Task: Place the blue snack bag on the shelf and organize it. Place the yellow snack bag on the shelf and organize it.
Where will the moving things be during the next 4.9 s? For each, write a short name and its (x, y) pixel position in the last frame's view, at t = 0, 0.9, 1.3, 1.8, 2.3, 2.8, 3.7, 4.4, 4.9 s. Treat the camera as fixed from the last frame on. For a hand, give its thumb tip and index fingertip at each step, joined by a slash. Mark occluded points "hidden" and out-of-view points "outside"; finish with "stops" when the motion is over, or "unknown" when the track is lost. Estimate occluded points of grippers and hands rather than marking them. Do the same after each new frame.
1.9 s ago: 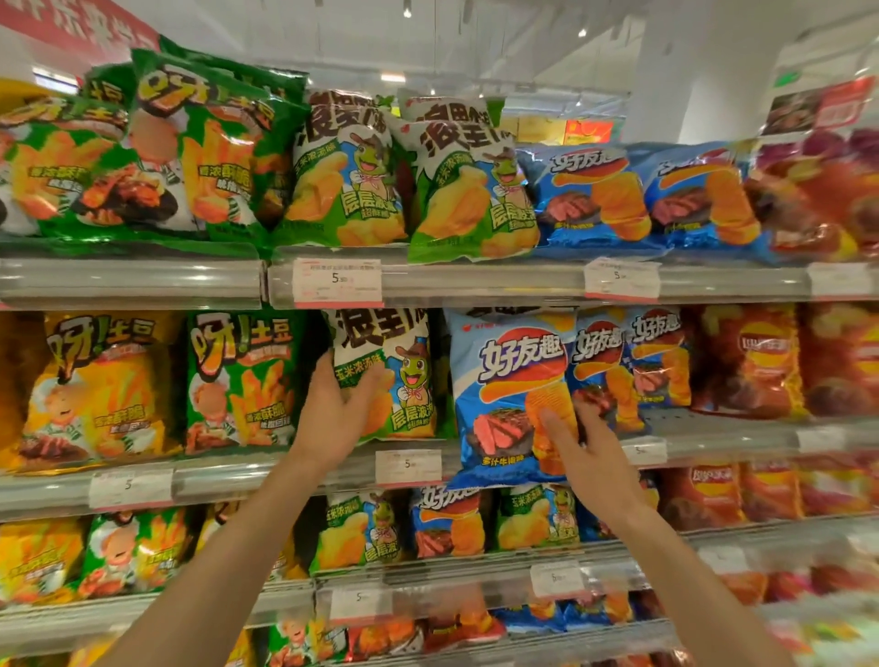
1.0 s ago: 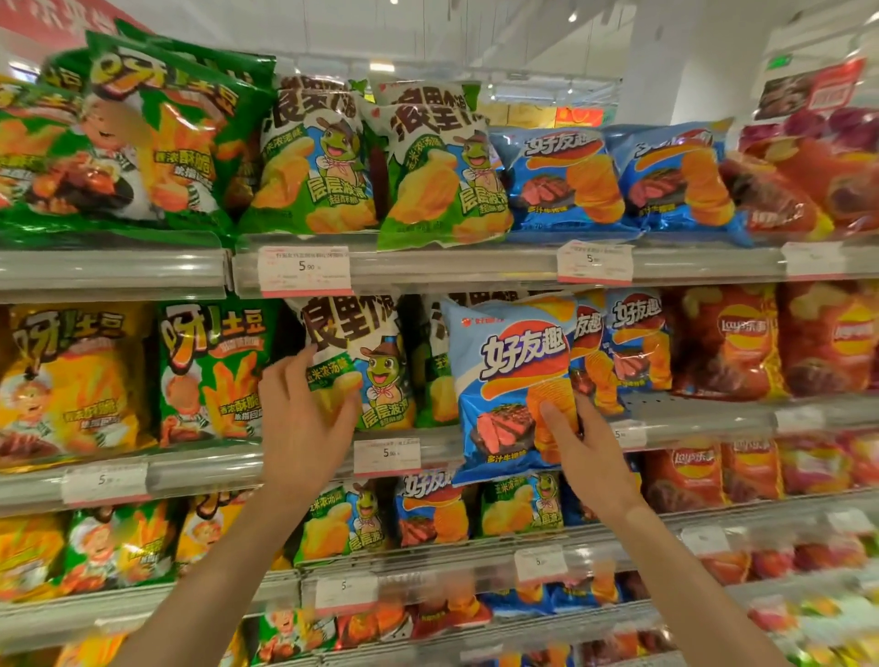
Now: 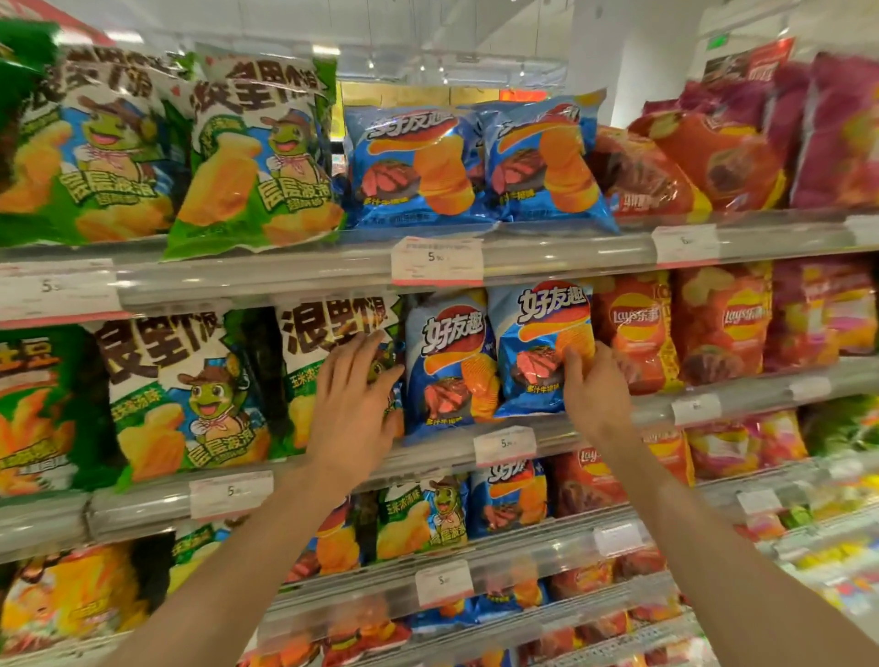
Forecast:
left hand: (391, 422)/(390, 374) (433, 416)/(398, 389) (430, 422)/(402, 394) (369, 450)/(360, 417) (308, 492)/(304, 466) (192, 518)/(191, 497) outside outside outside
right hand: (571, 350)/(581, 350) (535, 397)/(581, 352) (528, 392)/(581, 344) (542, 427)/(561, 401) (497, 491)/(494, 484) (415, 486)/(406, 489) (58, 544)/(38, 548) outside outside

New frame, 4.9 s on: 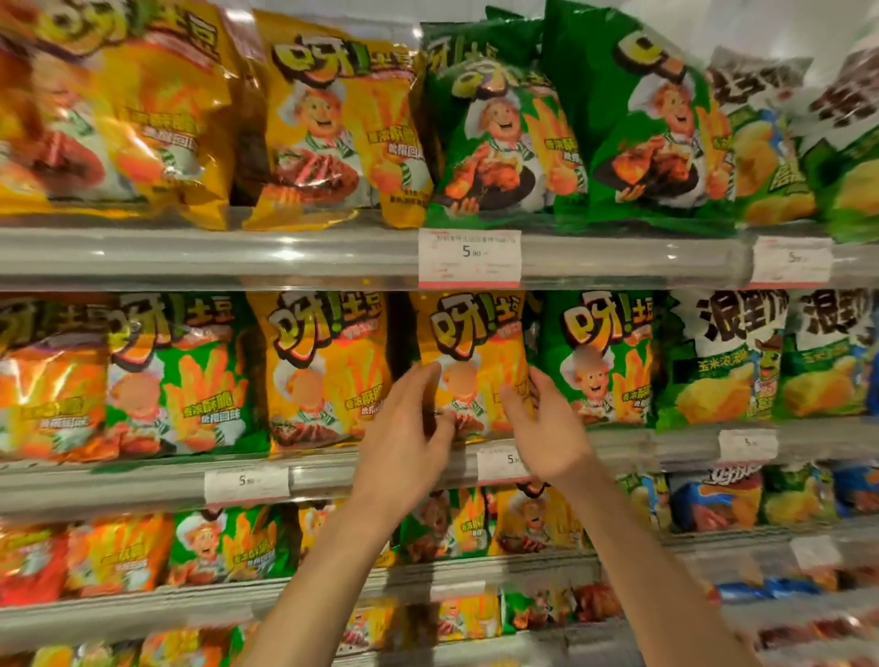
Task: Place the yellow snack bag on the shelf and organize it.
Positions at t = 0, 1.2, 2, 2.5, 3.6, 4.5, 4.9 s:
yellow chef snack bag: (474, 363) (463, 430) (275, 458) outside outside outside outside
green chef snack bag: (181, 374) (181, 374) (181, 374) (181, 374) (168, 373) (241, 416) (233, 430)
left hand: (453, 406)/(437, 358) (428, 463)/(407, 400) (227, 513)/(201, 456) outside outside outside outside
right hand: (500, 381)/(508, 366) (494, 481)/(500, 442) (318, 507)/(345, 464) (138, 440)/(193, 407) (168, 364)/(224, 352) (259, 428)/(296, 372) (255, 448)/(294, 388)

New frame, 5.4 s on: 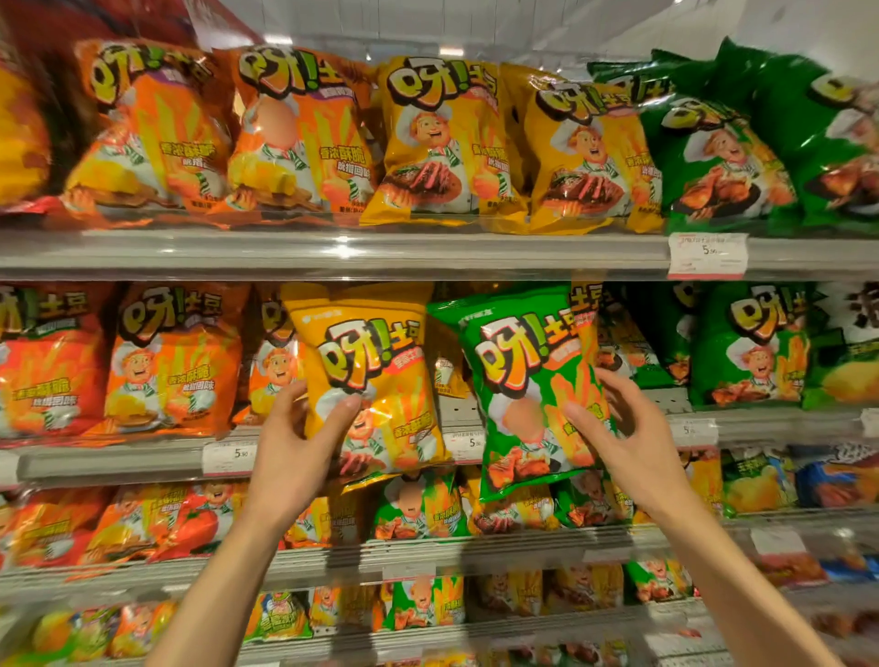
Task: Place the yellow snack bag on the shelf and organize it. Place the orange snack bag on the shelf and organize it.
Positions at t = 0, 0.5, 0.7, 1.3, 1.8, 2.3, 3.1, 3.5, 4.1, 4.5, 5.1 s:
yellow chef snack bag: (371, 385) (421, 353) (427, 352) (416, 346) stops
green chef snack bag: (534, 388) (558, 396) (558, 397) (613, 401) (672, 367) (640, 347) stops
left hand: (355, 403)/(324, 372) (406, 343)/(390, 345) (416, 350)/(400, 349) (438, 371)/(410, 337) (566, 382)/(533, 321) (566, 381)/(530, 313) (574, 372)/(538, 313) (584, 371)/(560, 314) (555, 373)/(540, 321) (487, 443)/(470, 411) (148, 526)/(151, 496)
right hand: (568, 411)/(581, 370) (588, 431)/(613, 397) (594, 432)/(615, 397) (655, 436)/(664, 404) (716, 384)/(730, 365) (678, 346)/(689, 327) (656, 356)/(682, 320) (619, 365)/(643, 320) (659, 359)/(662, 350) (608, 454)/(604, 452) (370, 516)/(360, 525)

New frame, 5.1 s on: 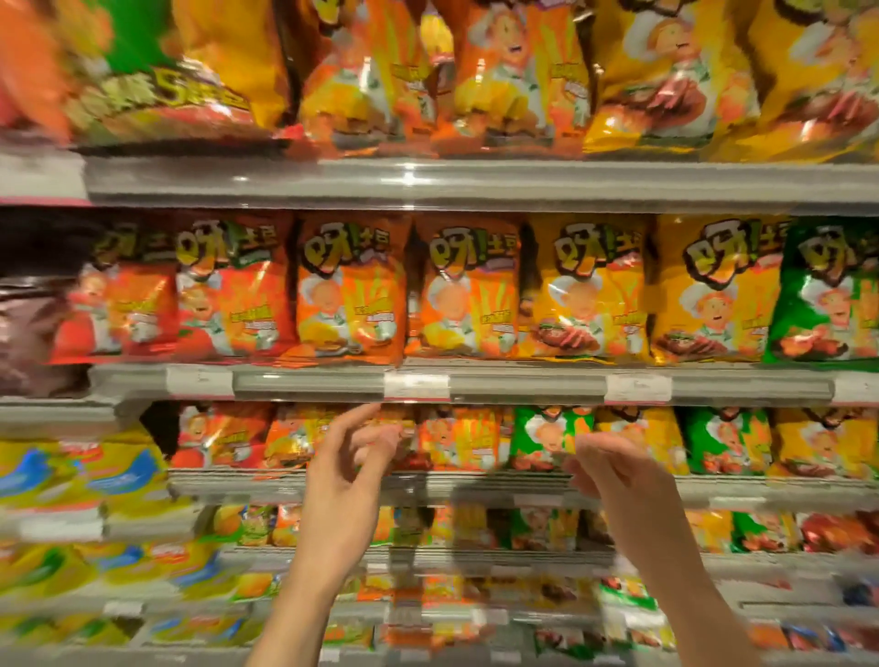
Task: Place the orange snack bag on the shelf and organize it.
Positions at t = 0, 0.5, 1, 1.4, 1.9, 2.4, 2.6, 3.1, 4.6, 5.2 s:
red-orange tomato snack bag: (387, 429) (387, 429) (387, 429) (387, 429) (379, 438) (371, 443) (367, 454) (292, 476) (279, 463) (296, 446)
orange chef snack bag: (302, 436) (302, 436) (302, 436) (302, 436) (302, 436) (302, 436) (302, 436) hidden (373, 436) (380, 436)
left hand: (388, 434)/(385, 410) (296, 422)/(296, 402) (268, 436)/(270, 422) (304, 465)/(305, 455) (357, 438)/(352, 433) (335, 439)/(342, 432) (325, 453)/(332, 447) (266, 471)/(253, 447) (255, 459)/(246, 442) (224, 453)/(222, 434)
right hand: (581, 442)/(564, 450) (479, 426)/(466, 429) (459, 425)/(449, 424) (423, 465)/(413, 464) (399, 452)/(399, 442) (397, 419)/(392, 419) (384, 434)/(380, 435) (302, 482)/(311, 474) (338, 461)/(358, 450) (304, 441)/(327, 436)

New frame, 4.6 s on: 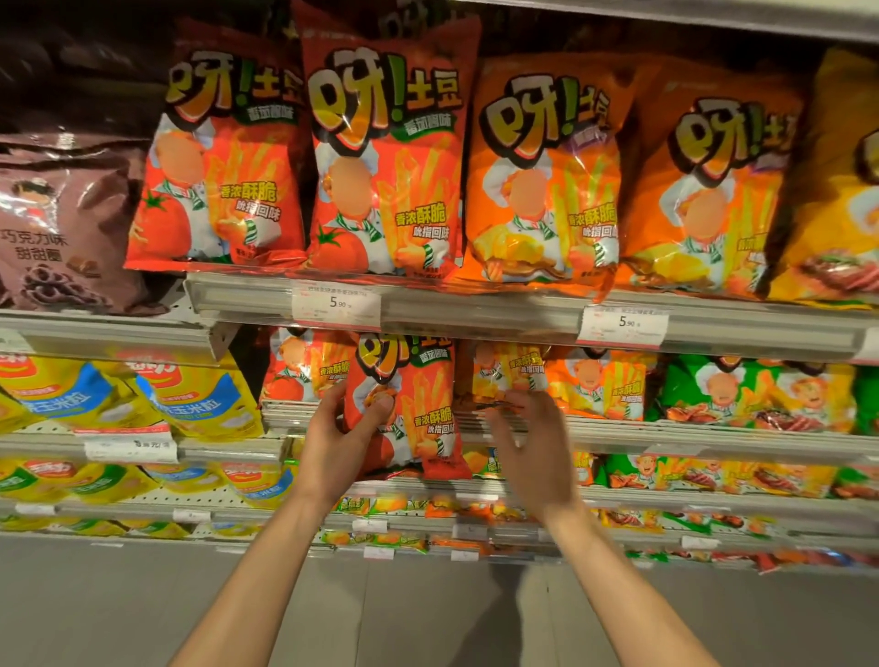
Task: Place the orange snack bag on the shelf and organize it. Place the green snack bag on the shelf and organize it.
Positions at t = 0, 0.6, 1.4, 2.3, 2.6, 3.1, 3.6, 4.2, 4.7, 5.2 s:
red-orange tomato snack bag: (404, 403) (410, 381) (405, 368) stops
left hand: (389, 401)/(368, 377) (337, 388)/(325, 364) (355, 423)/(366, 373) (369, 432)/(369, 414) (433, 474)/(439, 457) (718, 524)/(706, 500) (812, 456)/(829, 442) (755, 414)/(758, 400) (757, 403)/(742, 395) (729, 392)/(663, 365)
right hand: (487, 407)/(500, 392) (437, 379)/(450, 372) (423, 404)/(440, 360) (534, 467)/(528, 456) (637, 503)/(626, 492) outside outside outside outside (788, 403)/(765, 391)

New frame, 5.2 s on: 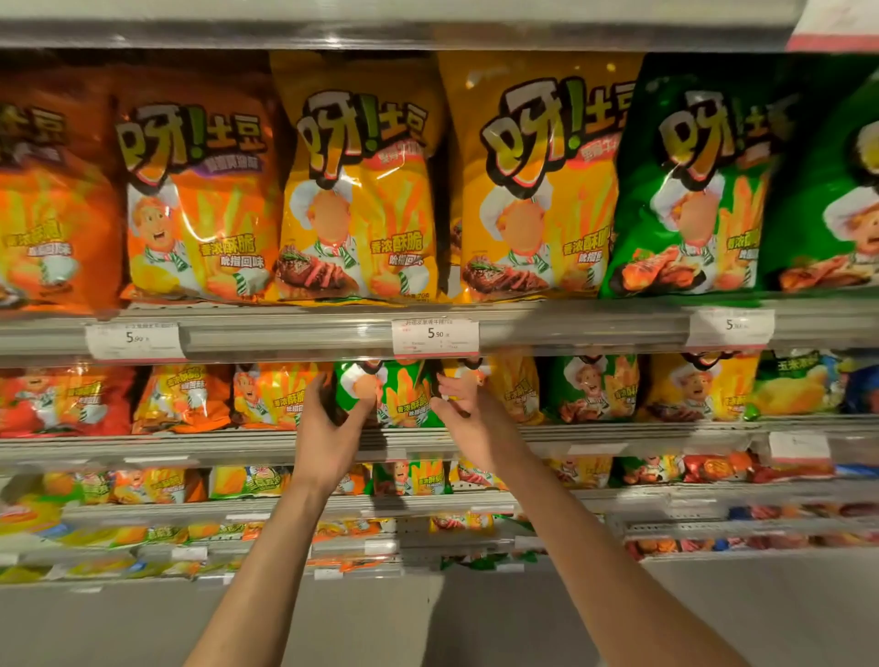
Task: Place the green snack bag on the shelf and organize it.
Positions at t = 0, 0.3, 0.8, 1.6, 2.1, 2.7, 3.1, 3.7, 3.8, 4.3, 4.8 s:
green chef snack bag: (389, 393) (382, 393) (376, 425) (507, 468) (704, 456) (824, 456) (835, 454) (820, 459) (812, 465) (741, 417) (698, 384)
yellow chef snack bag: (700, 386) (700, 386) (700, 386) (700, 386) (700, 386) (698, 380) (715, 383) (731, 393) (704, 396) (633, 402) (637, 403)
left hand: (372, 394)/(329, 372) (374, 382)/(342, 371) (344, 425)/(330, 431) (491, 487)/(489, 458) (699, 474)/(687, 446) (710, 398)/(649, 367) (731, 380)/(675, 363) (733, 383)/(691, 356) (711, 390)/(657, 364) (638, 408)/(569, 378) (638, 410)/(572, 380)
right hand: (434, 401)/(438, 389) (408, 390)/(423, 369) (402, 414)/(403, 416) (531, 490)/(528, 462) (739, 476)/(729, 457) (845, 477)/(853, 460) (862, 474)/(863, 460) (849, 480)/(844, 471) (845, 481)/(844, 468) (779, 396)/(774, 416) (718, 378)/(723, 365)

